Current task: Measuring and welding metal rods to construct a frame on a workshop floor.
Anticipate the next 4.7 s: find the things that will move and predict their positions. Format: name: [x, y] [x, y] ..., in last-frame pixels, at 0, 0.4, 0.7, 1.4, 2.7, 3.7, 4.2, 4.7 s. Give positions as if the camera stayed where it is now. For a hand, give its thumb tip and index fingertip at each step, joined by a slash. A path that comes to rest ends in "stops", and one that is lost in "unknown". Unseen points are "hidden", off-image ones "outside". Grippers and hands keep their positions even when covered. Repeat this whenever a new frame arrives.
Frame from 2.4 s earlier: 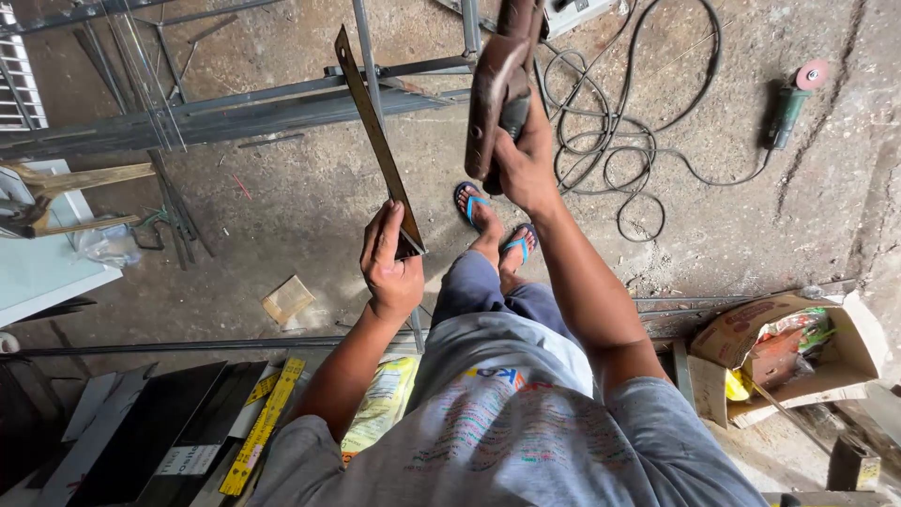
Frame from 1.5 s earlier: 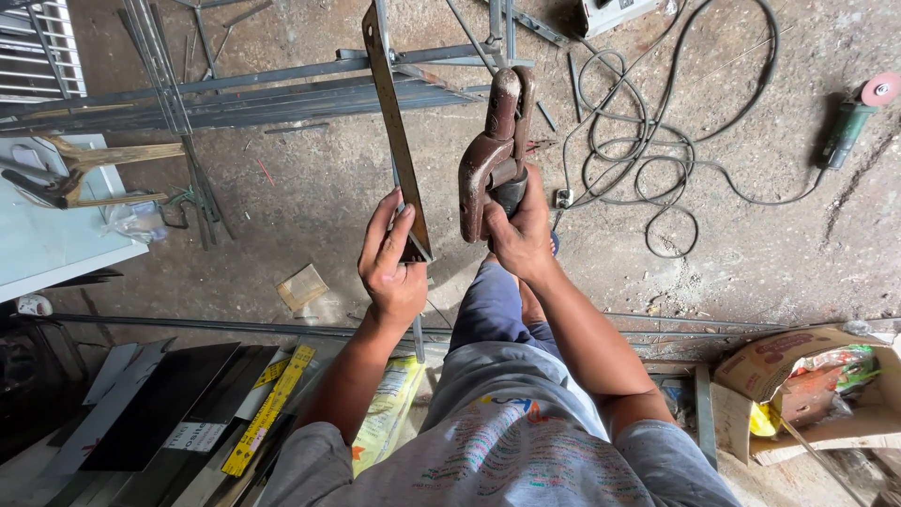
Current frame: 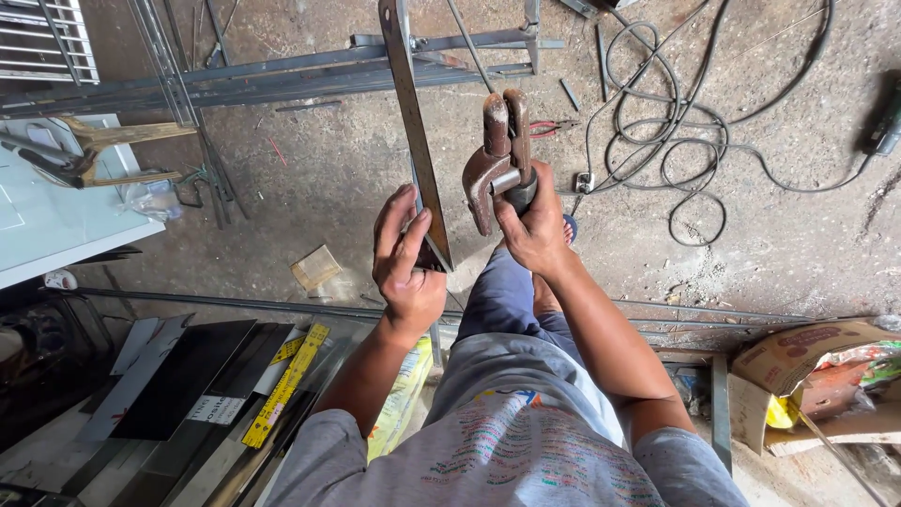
metal try square: [417, 141] [414, 129] [411, 126] [409, 127] [419, 147] [416, 194] [323, 312] outside
brown welding electrode holder: [501, 162] [498, 167] [493, 169] [501, 164] [585, 261] [611, 338] [450, 341] [287, 266]
left hand: [439, 230]/[429, 213] [437, 227]/[429, 211] [436, 226]/[428, 207] [436, 224]/[426, 207] [435, 236]/[417, 209] [457, 260]/[423, 221] [332, 360]/[324, 339] [58, 204]/outside
right hand: [500, 197]/[516, 169] [500, 197]/[517, 166] [501, 198]/[517, 168] [508, 193]/[521, 164] [599, 306]/[612, 266] [610, 383]/[636, 354] [471, 381]/[474, 372] [339, 316]/[289, 290]

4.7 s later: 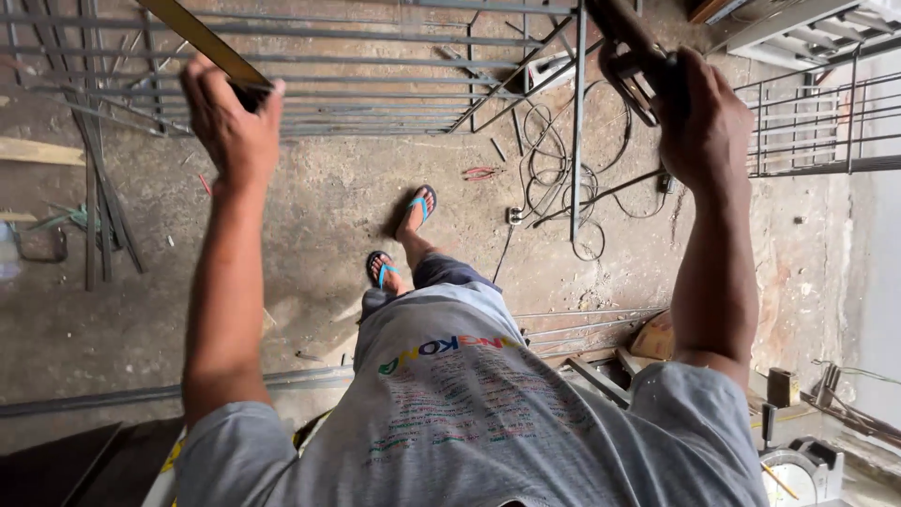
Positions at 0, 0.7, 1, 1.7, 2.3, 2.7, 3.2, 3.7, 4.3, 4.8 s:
metal try square: [208, 45] outside outside outside outside outside outside outside outside outside
brown welding electrode holder: [641, 59] outside outside outside outside outside outside outside outside outside
left hand: [279, 78]/[225, 71] outside outside outside outside outside outside outside outside outside
right hand: [662, 93]/[678, 50] outside outside outside outside outside outside outside outside outside

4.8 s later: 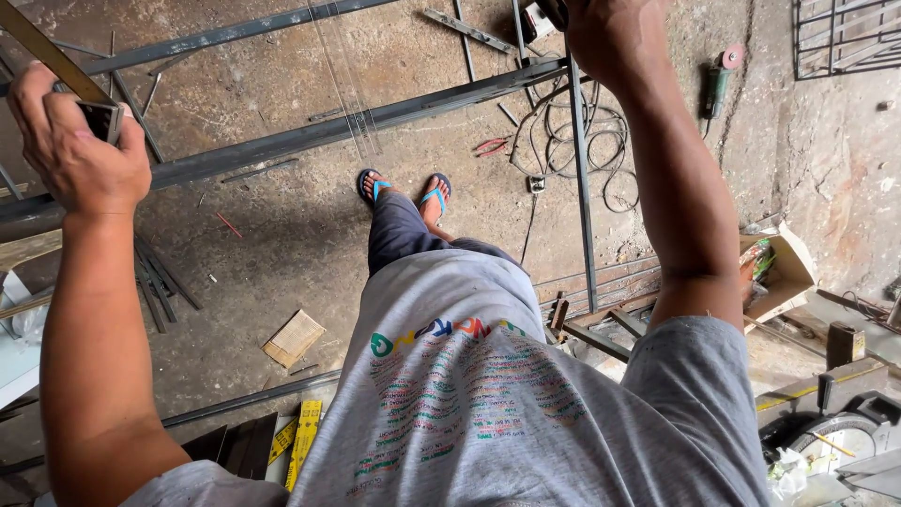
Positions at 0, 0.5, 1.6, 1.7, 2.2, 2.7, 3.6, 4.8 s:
metal try square: [54, 59] [47, 55] [46, 54] [46, 54] [47, 54] [44, 54] [29, 35] [41, 47]
brown welding electrode holder: [555, 11] hidden [560, 56] [561, 57] [562, 60] [560, 61] [551, 59] [550, 68]

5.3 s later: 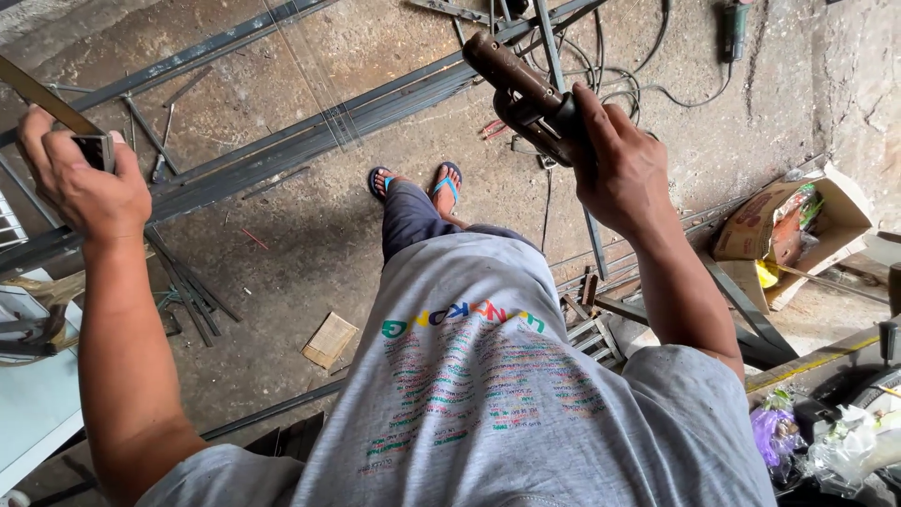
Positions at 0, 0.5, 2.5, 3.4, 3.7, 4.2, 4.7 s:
metal try square: [45, 99] [51, 104] hidden [102, 110] [107, 104] [104, 97] [104, 97]
brown welding electrode holder: [532, 104] [540, 112] [559, 102] [553, 190] [567, 172] [561, 186] [569, 166]
right hand: [570, 139]/[581, 86] [578, 145]/[587, 94] [584, 85]/[583, 95] [581, 213]/[593, 184] [593, 195]/[603, 162] [589, 212]/[598, 183] [594, 193]/[604, 157]

